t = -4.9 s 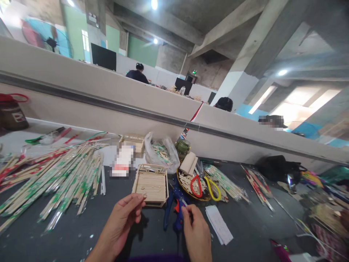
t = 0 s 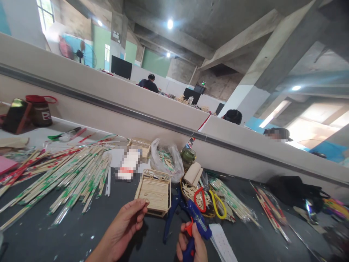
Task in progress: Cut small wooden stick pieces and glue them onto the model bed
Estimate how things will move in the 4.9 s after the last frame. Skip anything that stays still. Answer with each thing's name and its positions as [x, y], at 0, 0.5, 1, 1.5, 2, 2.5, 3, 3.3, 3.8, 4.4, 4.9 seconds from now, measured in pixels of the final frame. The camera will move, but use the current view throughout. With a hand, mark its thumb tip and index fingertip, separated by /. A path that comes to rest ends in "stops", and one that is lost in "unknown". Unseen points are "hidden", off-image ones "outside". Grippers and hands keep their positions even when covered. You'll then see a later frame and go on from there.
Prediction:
blue hot glue gun: [197, 223] [187, 223] stops
small wooden stick piece: [148, 203] [148, 203] [150, 206] [144, 199] [142, 197] [145, 197] [147, 199] [148, 198] [147, 199] stops
left hand: [149, 201]/[149, 205] [149, 201]/[149, 205] [152, 204]/[149, 212] [145, 197]/[145, 202] [142, 195]/[142, 202] [143, 197]/[143, 203] [145, 200]/[146, 204] stops
right hand: [195, 224]/[186, 226] [188, 221]/[183, 223] [188, 220]/[179, 230] [163, 198]/[160, 201] [157, 190]/[157, 193] [151, 196]/[149, 200] [151, 198]/[148, 204] [152, 198]/[149, 199] [155, 200]/[150, 199] [156, 204]/[148, 206] [156, 204]/[147, 205]

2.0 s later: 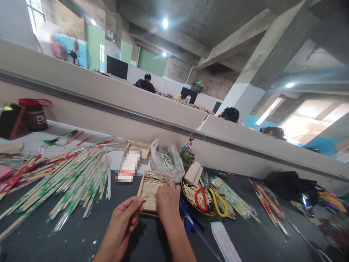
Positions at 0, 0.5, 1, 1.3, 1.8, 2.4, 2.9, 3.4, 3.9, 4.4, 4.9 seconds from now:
small wooden stick piece: [143, 199] [146, 199] [149, 201] [149, 200] [149, 202] stops
left hand: [144, 198]/[144, 205] [145, 200]/[145, 205] [147, 202]/[148, 206] [147, 202]/[148, 206] [146, 201]/[146, 208] [146, 202]/[146, 208] [148, 204]/[148, 208] [148, 202]/[147, 211] [150, 203]/[149, 213] [151, 203]/[152, 211] [148, 200]/[149, 207]
right hand: [159, 192]/[158, 194] [153, 198]/[151, 202] [153, 200]/[150, 206] [154, 200]/[150, 201] [157, 202]/[152, 201] [158, 206]/[151, 208] [158, 206]/[150, 208] [156, 206]/[154, 196] [155, 206]/[150, 205] [155, 208]/[150, 206] [183, 202]/[186, 196]

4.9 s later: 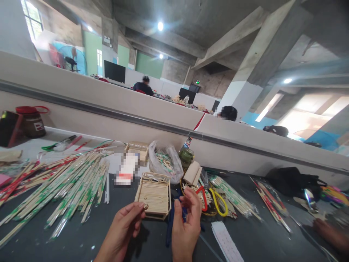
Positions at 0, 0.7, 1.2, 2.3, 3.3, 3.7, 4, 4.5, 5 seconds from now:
small wooden stick piece: [146, 207] [147, 210] [146, 212] [155, 216] [156, 221] [155, 218] [151, 214] [149, 212] [143, 210]
left hand: [145, 203]/[146, 210] [145, 206]/[145, 215] [146, 208]/[151, 214] [155, 215]/[155, 217] [155, 218]/[157, 221] [154, 216]/[157, 219] [150, 211]/[154, 214] [148, 210]/[151, 213] [144, 209]/[146, 209]
right hand: [180, 203]/[183, 197] [149, 212]/[149, 211] [150, 216]/[144, 214] [171, 206]/[167, 200] [176, 210]/[166, 210] [180, 212]/[178, 196] [183, 208]/[190, 190] [191, 203]/[191, 189] [184, 204]/[181, 196]

